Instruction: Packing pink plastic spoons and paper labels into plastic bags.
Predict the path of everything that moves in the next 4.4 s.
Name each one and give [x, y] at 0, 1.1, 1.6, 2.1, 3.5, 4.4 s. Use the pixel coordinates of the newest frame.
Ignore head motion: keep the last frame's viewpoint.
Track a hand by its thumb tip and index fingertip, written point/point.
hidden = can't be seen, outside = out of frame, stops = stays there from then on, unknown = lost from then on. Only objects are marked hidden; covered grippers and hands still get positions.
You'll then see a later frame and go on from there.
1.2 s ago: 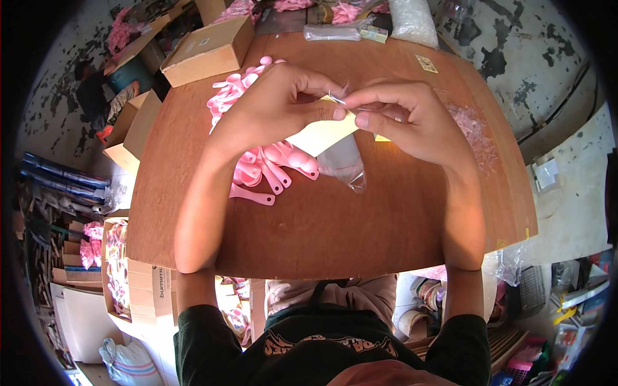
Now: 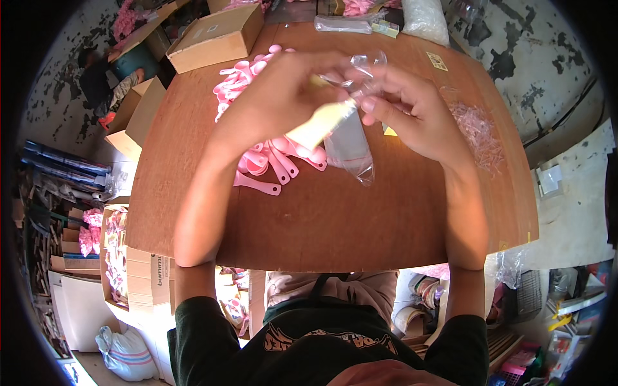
clear plastic bag with yellow paper label: [323, 118] [286, 101] [296, 119] [316, 134] [325, 159] [337, 125]
pink plastic spoon: hidden [349, 92] [396, 51] [388, 69] [355, 137] [359, 102]
left hand: [342, 93]/[349, 70] [307, 74]/[310, 62] [321, 96]/[332, 76] [347, 116]/[353, 91] [362, 116]/[365, 108] [351, 62]/[367, 56]
right hand: [368, 104]/[352, 86] [384, 80]/[378, 66] [439, 43]/[433, 32] [427, 49]/[423, 36] [377, 101]/[378, 91] [470, 87]/[472, 85]

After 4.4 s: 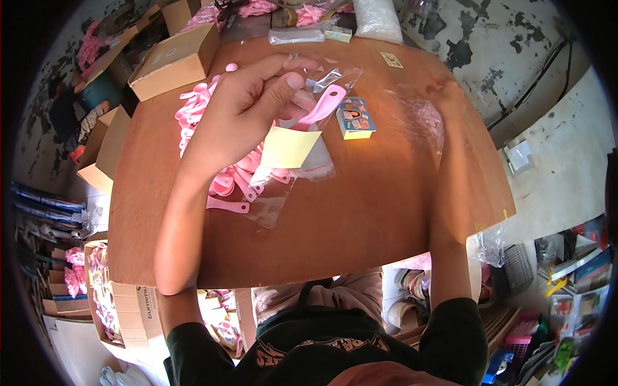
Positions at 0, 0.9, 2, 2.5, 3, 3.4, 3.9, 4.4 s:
clear plastic bag with yellow paper label: [295, 138] [290, 139] [298, 149] [304, 148] [292, 140] [311, 143] [300, 130] [302, 122]
pink plastic spoon: [314, 114] [312, 116] [326, 135] [327, 130] [318, 119] [325, 132] [316, 119] [320, 100]
left hand: [302, 76]/[318, 68] [300, 79]/[314, 63] [311, 101]/[327, 67] [306, 96]/[322, 68] [301, 93]/[313, 65] [313, 117]/[316, 65] [300, 88]/[308, 86] [299, 77]/[305, 71]
right hand: [426, 82]/[429, 80] [451, 57]/[450, 49] [337, 99]/[337, 95] [340, 95]/[344, 90] [336, 80]/[341, 79] [338, 96]/[341, 97] [330, 80]/[330, 71] [330, 79]/[329, 83]

